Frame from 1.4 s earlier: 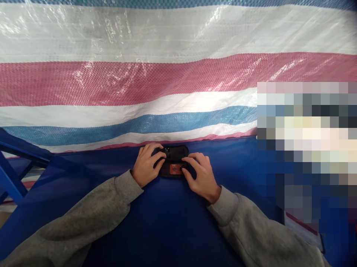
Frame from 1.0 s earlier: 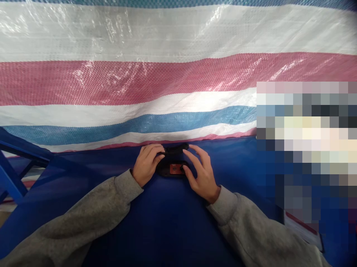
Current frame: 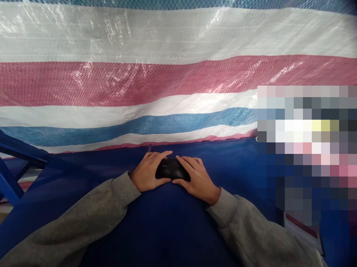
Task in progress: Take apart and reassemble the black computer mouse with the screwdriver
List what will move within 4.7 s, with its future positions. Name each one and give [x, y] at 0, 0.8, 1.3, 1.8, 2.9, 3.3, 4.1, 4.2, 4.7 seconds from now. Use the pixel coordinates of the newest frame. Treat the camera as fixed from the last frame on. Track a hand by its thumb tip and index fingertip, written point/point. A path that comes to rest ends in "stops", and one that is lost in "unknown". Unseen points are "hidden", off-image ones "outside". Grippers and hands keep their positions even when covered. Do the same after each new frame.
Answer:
right hand: [173, 180]/[175, 158] [176, 178]/[176, 161] [176, 178]/[175, 161] [181, 176]/[177, 155] stops

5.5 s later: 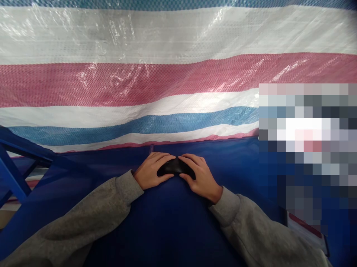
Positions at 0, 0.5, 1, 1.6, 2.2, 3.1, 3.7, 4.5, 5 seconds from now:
small screwdriver with clear handle: [152, 148] [152, 148] [152, 148] [152, 148] [152, 148] [151, 155] [161, 139] [166, 145] [165, 144]
left hand: [173, 175]/[176, 158] [173, 174]/[175, 158] [173, 173]/[176, 158] [172, 172]/[176, 158] [172, 173]/[175, 157] [158, 147]/[153, 142] [161, 129]/[156, 118] [166, 140]/[157, 129] [164, 140]/[152, 128]
right hand: [181, 173]/[179, 158] [182, 173]/[178, 158] [182, 172]/[178, 157] [184, 173]/[179, 158] [184, 172]/[179, 158] [179, 174]/[175, 157] [179, 172]/[177, 156] [181, 167]/[177, 167] [184, 167]/[179, 164]

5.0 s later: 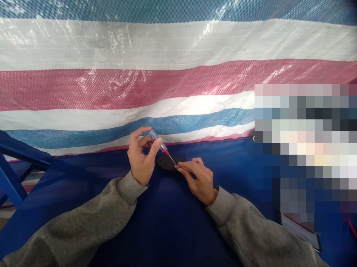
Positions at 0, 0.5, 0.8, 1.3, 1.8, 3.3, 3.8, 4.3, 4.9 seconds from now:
small screwdriver with clear handle: [162, 145] [162, 147] [163, 148] [164, 150] [156, 140] [157, 142] [160, 145] [157, 144] [156, 142]
left hand: [161, 141]/[150, 130] [162, 143]/[150, 133] [162, 144]/[151, 134] [164, 146]/[153, 135] [157, 138]/[151, 124] [157, 136]/[158, 137] [157, 135]/[168, 138] [152, 129]/[161, 140] [150, 128]/[161, 141]
right hand: [181, 168]/[176, 164] [180, 167]/[178, 170] [179, 168]/[180, 172] [179, 168]/[180, 172] [174, 172]/[171, 157] stops

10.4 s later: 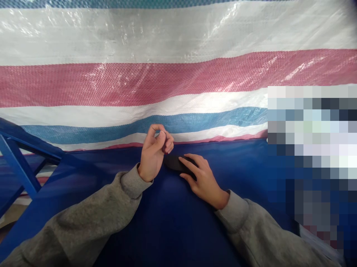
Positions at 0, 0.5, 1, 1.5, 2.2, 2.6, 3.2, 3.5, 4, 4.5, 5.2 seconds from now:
small screwdriver with clear handle: [165, 143] [167, 144] [168, 143] [163, 140] [167, 142] [168, 142] [157, 146] [157, 152] hidden hidden hidden
left hand: [165, 129]/[168, 135] [166, 129]/[170, 136] [164, 129]/[172, 138] [162, 127]/[170, 136] [164, 130]/[173, 137] [164, 129]/[172, 137] [158, 132]/[162, 134] [165, 154]/[167, 145] [178, 171]/[180, 156] stops
right hand: [183, 172]/[178, 158] [183, 172]/[178, 158] [183, 171]/[178, 158] [183, 172]/[178, 158] [183, 172]/[179, 158] [183, 172]/[179, 158] [184, 172]/[179, 158] [187, 174]/[179, 158] [187, 167]/[185, 157] [193, 166]/[187, 165] [193, 164]/[190, 168]

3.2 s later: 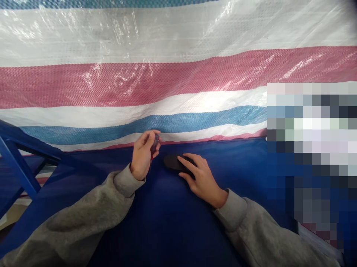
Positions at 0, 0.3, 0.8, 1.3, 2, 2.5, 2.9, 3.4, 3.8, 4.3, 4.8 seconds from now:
left hand: [156, 132]/[160, 134] [163, 154]/[166, 145] [176, 171]/[179, 156] stops
right hand: [182, 172]/[177, 158] [185, 174]/[177, 158] [185, 167]/[183, 157] [191, 165]/[186, 164] [191, 164]/[189, 168] [192, 166]/[187, 170] [191, 167]/[186, 164] [188, 170]/[183, 160] stops

